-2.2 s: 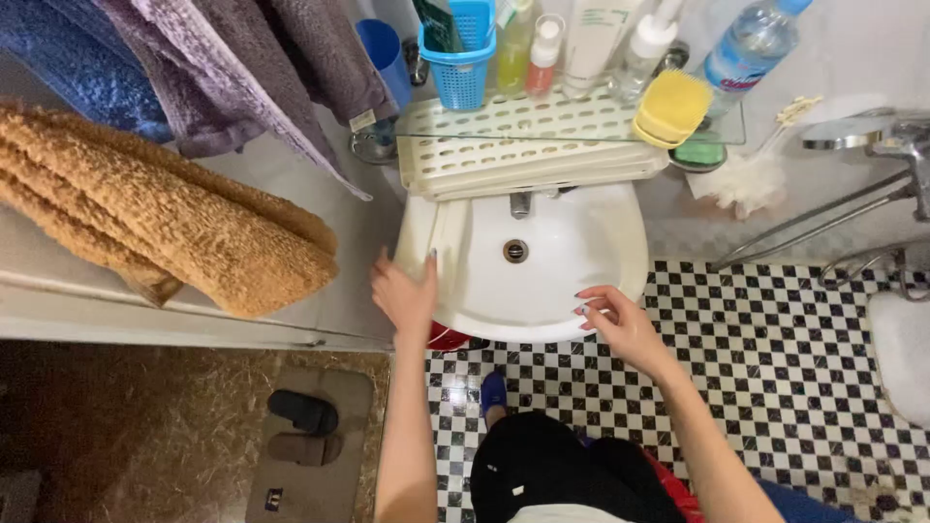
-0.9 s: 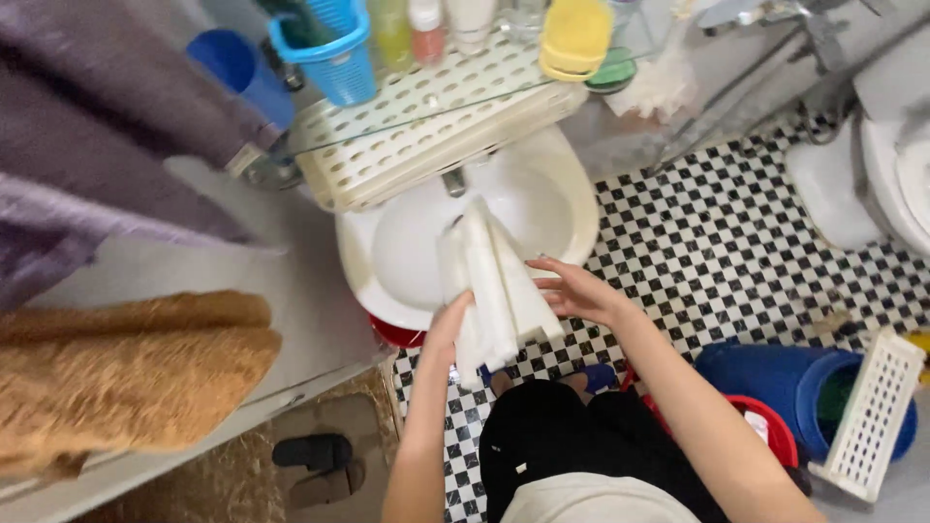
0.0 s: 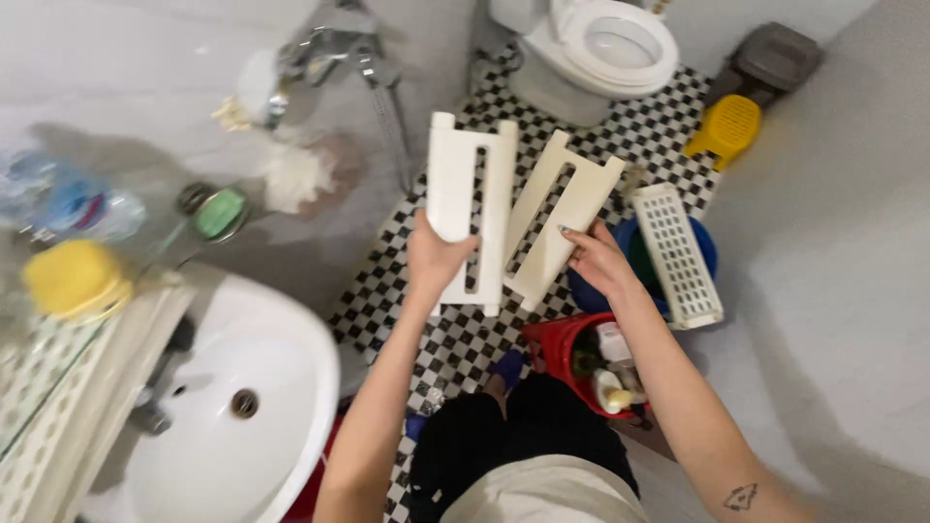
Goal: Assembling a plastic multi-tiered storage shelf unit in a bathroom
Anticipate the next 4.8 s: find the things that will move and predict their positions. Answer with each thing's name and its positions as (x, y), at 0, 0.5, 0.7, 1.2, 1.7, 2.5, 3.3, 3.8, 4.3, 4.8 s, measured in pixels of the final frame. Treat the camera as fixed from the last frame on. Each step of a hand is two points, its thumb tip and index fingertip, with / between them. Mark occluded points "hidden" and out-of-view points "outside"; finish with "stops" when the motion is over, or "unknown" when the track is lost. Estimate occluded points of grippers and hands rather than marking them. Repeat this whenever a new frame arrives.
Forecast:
white slotted plastic side panel: (471, 212) (547, 118) (579, 100) (612, 81) (673, 79) (674, 89) (667, 217) (668, 230) (715, 214) (715, 214)
white slotted plastic side panel: (564, 221) (658, 186) (693, 192) (748, 232) (767, 263) (771, 281) (706, 299) (689, 315) (714, 305) (688, 294)
left hand: (478, 240)/(442, 213) (552, 140)/(527, 107) (575, 117)/(557, 93) (618, 83)/(623, 106) (675, 72)/(685, 89) (676, 69)/(672, 83) (676, 213)/(672, 214) (670, 226)/(664, 204) (726, 252)/(709, 254) (721, 264)/(710, 272)
right hand: (567, 229)/(570, 210) (675, 197)/(685, 185) (717, 191)/(709, 187) (787, 240)/(773, 240) (795, 273)/(873, 309) (810, 286)/(829, 295) (727, 298)/(737, 323) (720, 320)/(706, 330) (731, 304)/(695, 304) (687, 281)/(666, 288)

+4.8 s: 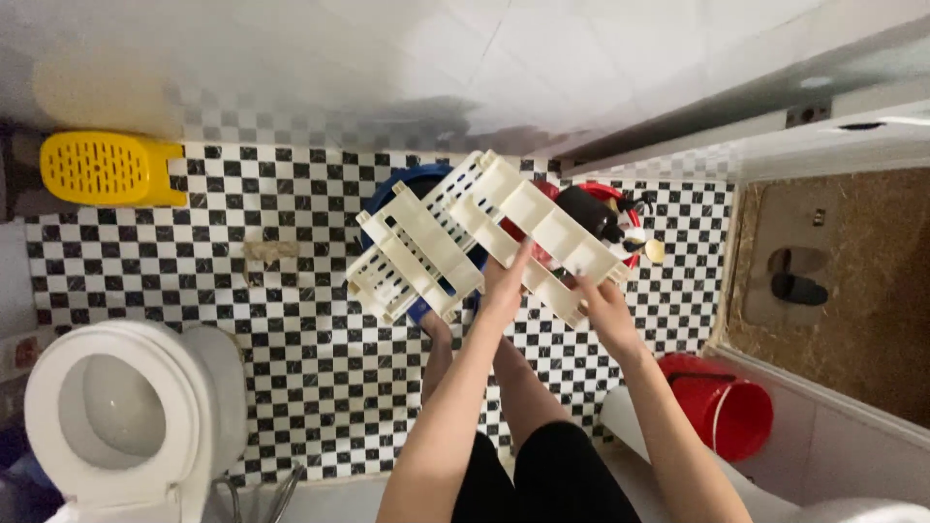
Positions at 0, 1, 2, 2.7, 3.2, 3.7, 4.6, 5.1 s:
white slotted plastic side panel: (420, 250) (420, 250) (420, 250) (417, 256) (409, 259) (389, 292) (402, 302) (402, 299)
white slotted plastic side panel: (539, 237) (546, 153) (535, 164) (522, 191) stops
left hand: (525, 243)/(515, 233) (376, 284)/(352, 287) (383, 289)/(362, 290) (413, 263)/(394, 281) (395, 276)/(399, 275) (374, 301)/(360, 288) (370, 334)/(389, 328) (377, 314)/(390, 309)
right hand: (574, 286)/(571, 290) (572, 134)/(588, 141) (545, 164)/(574, 133) (592, 246)/(642, 192) (564, 304)/(593, 260) (523, 364)/(525, 312) (430, 313)/(435, 308) (415, 326)/(428, 318)

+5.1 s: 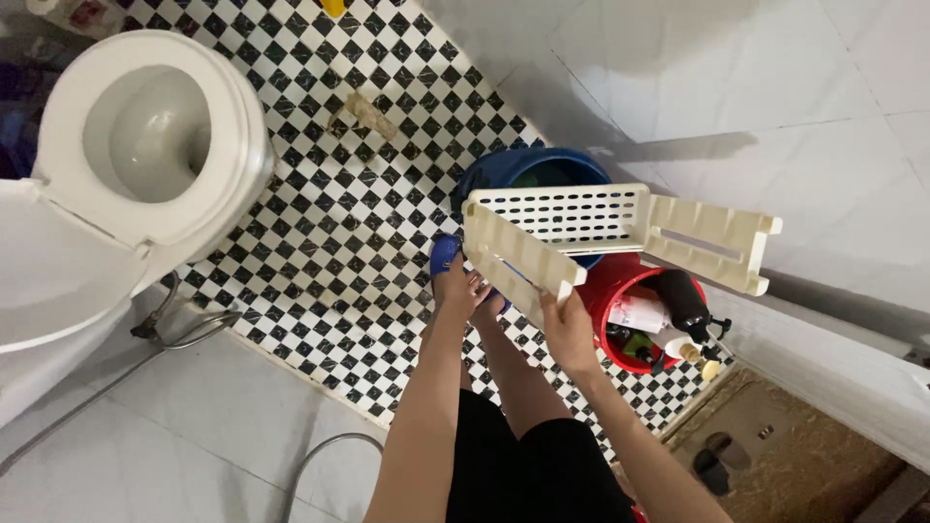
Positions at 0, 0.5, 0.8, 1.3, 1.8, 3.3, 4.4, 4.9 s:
white slotted plastic side panel: (520, 261) (496, 258) (505, 266) (500, 266) (510, 287) (532, 282) (487, 246) (478, 235)
left hand: (459, 255)/(462, 259) (448, 234)/(466, 246) (451, 230)/(466, 237) (451, 225)/(471, 229) (429, 240)/(448, 243) (448, 256)/(456, 255) (460, 227)/(474, 225) (458, 223)/(476, 224)
right hand: (545, 293)/(550, 294) (508, 297)/(515, 283) (518, 288)/(533, 300) (511, 300)/(529, 300) (546, 337)/(540, 306) (551, 306)/(553, 292) (489, 268)/(502, 250) (478, 265)/(488, 240)

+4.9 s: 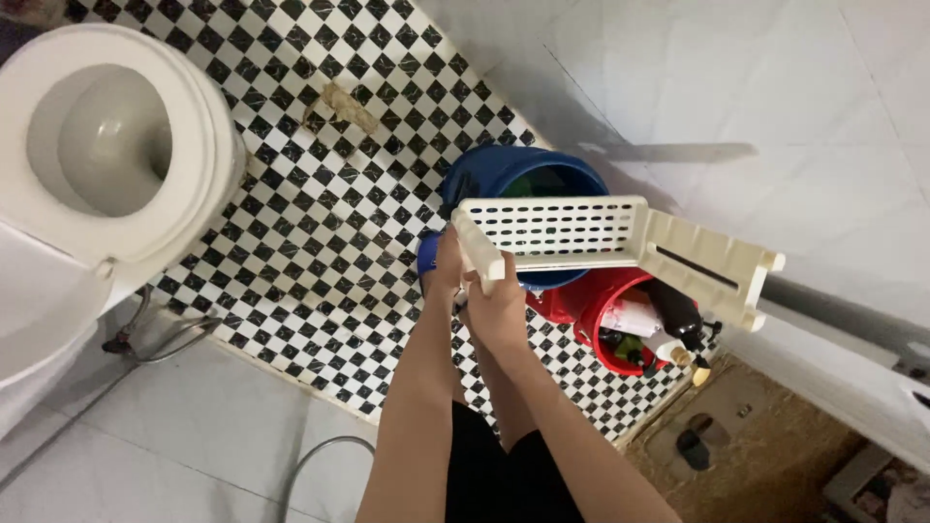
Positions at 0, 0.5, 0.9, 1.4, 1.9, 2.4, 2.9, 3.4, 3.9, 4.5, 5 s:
white slotted plastic side panel: (477, 250) (490, 273) (503, 274) (503, 274) (503, 274) hidden hidden hidden hidden hidden hidden
left hand: (449, 225)/(468, 225) (440, 239)/(454, 238) (409, 276)/(430, 280) (430, 301)/(433, 298) (632, 431)/(634, 435) outside outside outside outside outside outside
right hand: (478, 284)/(488, 256) (489, 300)/(522, 252) (567, 354)/(585, 314) (623, 443)/(634, 415) outside outside outside outside outside outside outside

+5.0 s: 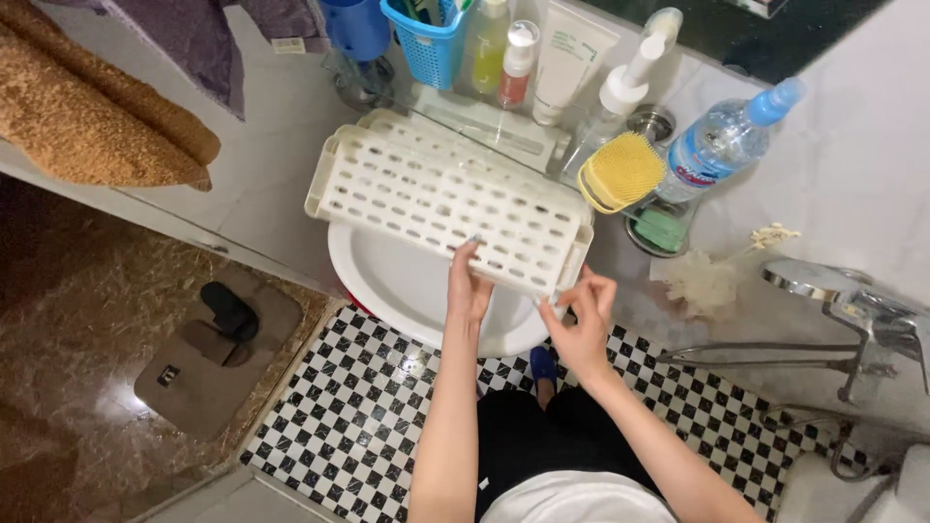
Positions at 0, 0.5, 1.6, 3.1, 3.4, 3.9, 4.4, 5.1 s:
white perforated plastic shelf tray: (450, 211) (417, 276) (430, 281) (398, 449) (404, 448) (381, 439) (415, 338) (427, 352)
cream perforated plastic shelf tray: (465, 160) hidden (484, 374) stops
left hand: (475, 243)/(480, 235) (440, 314)/(420, 295) (441, 292)/(420, 284) outside outside outside outside outside
right hand: (544, 298)/(563, 303) (518, 370)/(531, 364) (514, 345)/(521, 313) outside outside outside outside outside

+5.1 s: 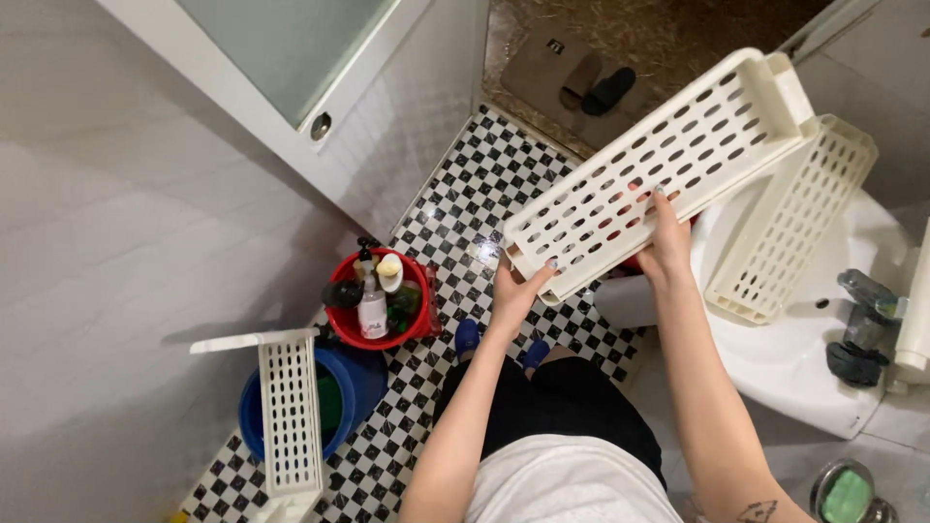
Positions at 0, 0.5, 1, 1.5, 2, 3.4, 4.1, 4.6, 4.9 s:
white perforated plastic shelf tray: (657, 177) (558, 246) (423, 350) (226, 497) (193, 483) (143, 479) (193, 477) (205, 466) (205, 463)
left hand: (550, 268)/(527, 240) (495, 318)/(468, 294) (387, 470)/(368, 453) outside outside outside outside outside outside
right hand: (659, 193)/(657, 177) (658, 199)/(688, 170) (483, 241)/(482, 231) (271, 362)/(266, 344) (222, 351)/(218, 330) (190, 339)/(195, 324) (213, 345)/(222, 331) (222, 346)/(231, 336) (202, 339)/(214, 326)

